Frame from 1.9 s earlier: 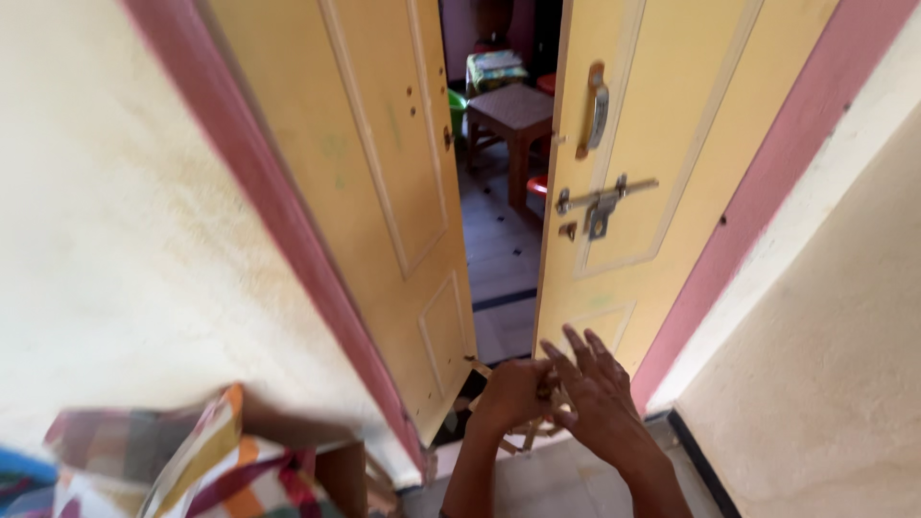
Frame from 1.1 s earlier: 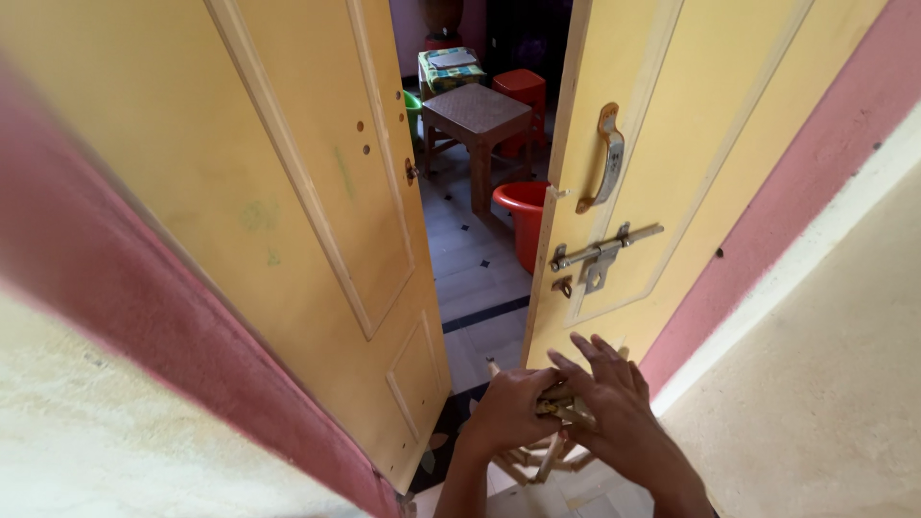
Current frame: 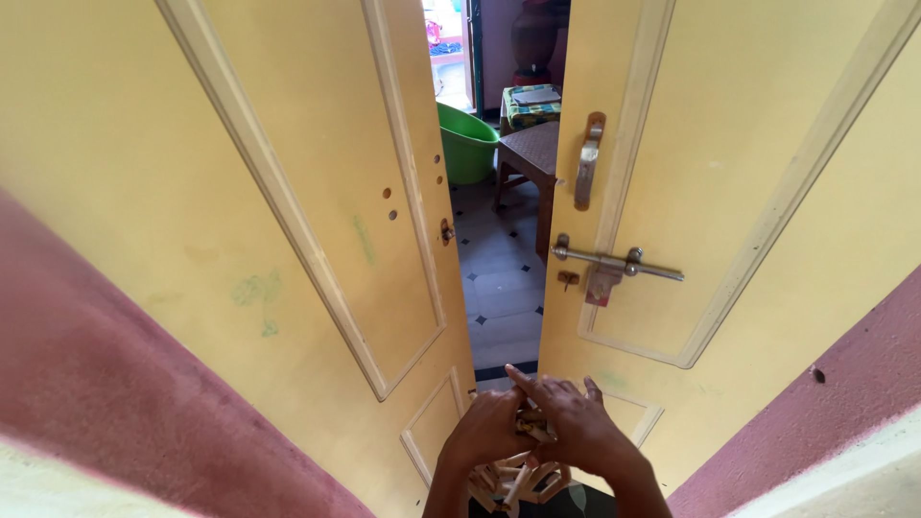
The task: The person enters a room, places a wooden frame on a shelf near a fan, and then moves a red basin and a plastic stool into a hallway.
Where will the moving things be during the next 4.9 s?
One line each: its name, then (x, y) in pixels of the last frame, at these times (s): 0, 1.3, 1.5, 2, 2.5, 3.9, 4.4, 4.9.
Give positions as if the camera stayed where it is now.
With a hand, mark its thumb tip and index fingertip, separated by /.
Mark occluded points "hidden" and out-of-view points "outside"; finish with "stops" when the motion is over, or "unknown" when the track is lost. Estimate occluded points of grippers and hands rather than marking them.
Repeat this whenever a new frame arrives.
wooden stick ring frame: (521, 458) (516, 309) (536, 300) (569, 274) (616, 256) (529, 211) (458, 152) (431, 117)
yellow door leaf with handle and bolt: (698, 230) (664, 189) (674, 188) (686, 172) (716, 170) (644, 209) hidden hidden
yellow door leaf with small latch: (295, 245) (287, 168) (294, 168) (260, 179) (217, 208) (213, 214) (213, 214) hidden
left hand: (542, 451)/(532, 408) (486, 268)/(479, 248) (482, 271)/(471, 237) (445, 241)/(413, 210) (381, 230)/(352, 203) (386, 212)/(344, 205) (376, 201)/(352, 195) (416, 147)/(435, 147)
right hand: (530, 468)/(511, 367) (546, 303)/(583, 237) (564, 301)/(591, 235) (577, 255)/(603, 198) (613, 230)/(638, 177) (538, 197)/(553, 166) (471, 148)/(472, 135) (445, 103)/(443, 96)

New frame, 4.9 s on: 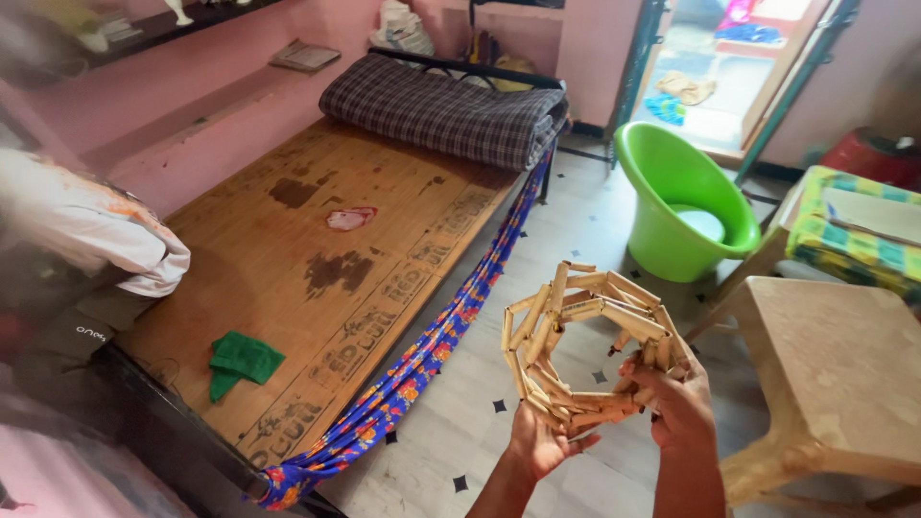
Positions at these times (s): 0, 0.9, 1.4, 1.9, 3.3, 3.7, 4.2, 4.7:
wooden stick ring frame: (593, 348) (569, 149) (591, 75) (594, 55) outside outside (531, 4) outside
left hand: (533, 377)/(576, 387) (539, 164)/(525, 165) (568, 97)/(554, 98) (577, 70)/(564, 71) (542, 4)/(529, 11) (535, 1)/(521, 7) (530, 15)/(518, 20) (536, 5)/(525, 9)
right hand: (632, 368)/(641, 338) (592, 148)/(596, 136) (612, 72)/(616, 62) (608, 51)/(613, 43) outside outside outside outside

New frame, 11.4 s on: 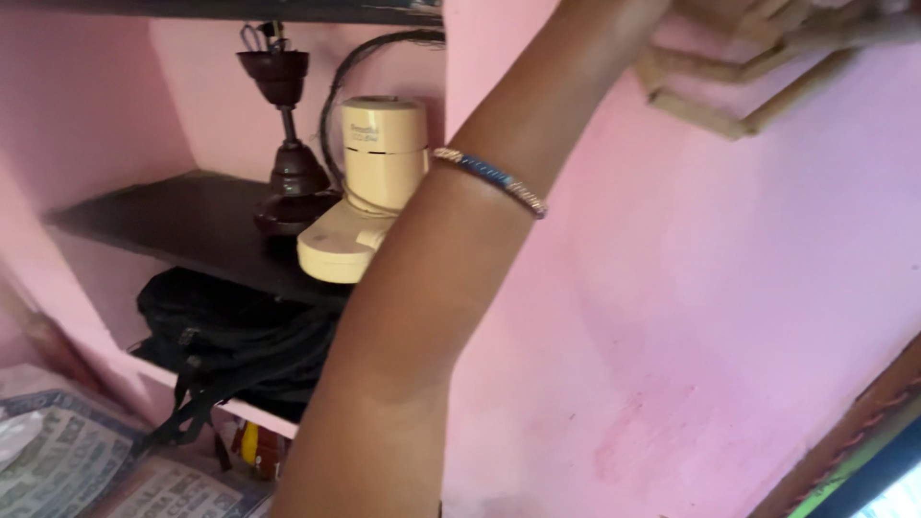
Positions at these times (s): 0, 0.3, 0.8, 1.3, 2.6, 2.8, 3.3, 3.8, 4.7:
wooden stick ring frame: hidden hidden hidden (277, 191) (422, 126) (415, 119) (401, 119) (378, 143) (353, 164)

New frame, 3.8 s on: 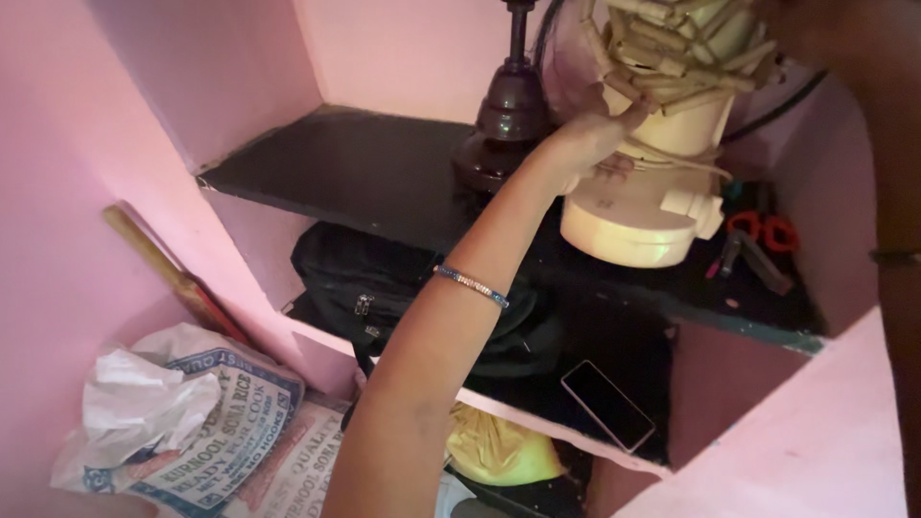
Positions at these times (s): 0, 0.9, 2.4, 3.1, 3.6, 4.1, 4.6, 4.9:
wooden stick ring frame: (682, 50) (685, 88) hidden hidden hidden hidden hidden hidden
left hand: (660, 97)/(616, 122) (441, 378)/(439, 365) outside unknown
right hand: (762, 11)/outside (575, 364)/(576, 359) outside outside unknown

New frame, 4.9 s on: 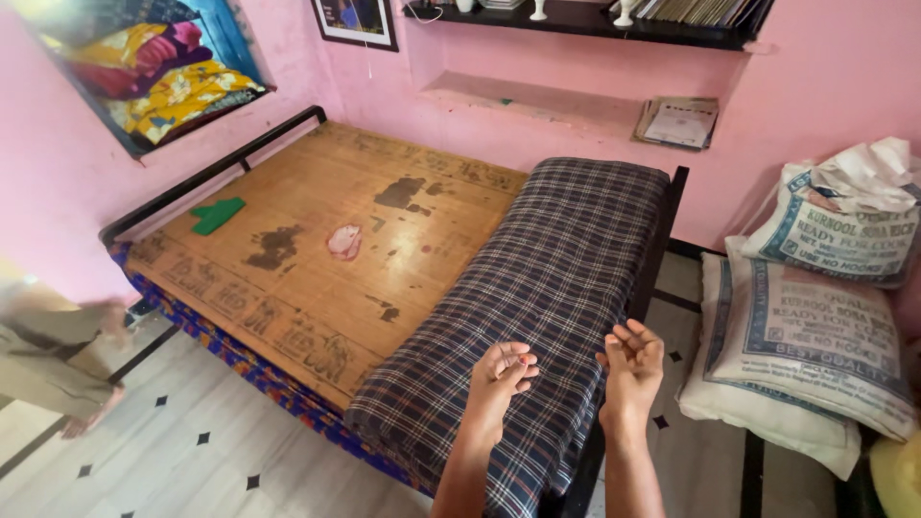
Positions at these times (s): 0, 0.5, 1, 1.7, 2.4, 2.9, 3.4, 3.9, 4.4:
left hand: (524, 358)/(528, 350) (537, 355)/(537, 347) (330, 318)/(335, 312) (31, 343)/(38, 339) outside outside outside outside outside
right hand: (613, 342)/(630, 327) (609, 329)/(622, 317) (382, 290)/(390, 279) (116, 437)/(110, 444) outside outside outside outside outside

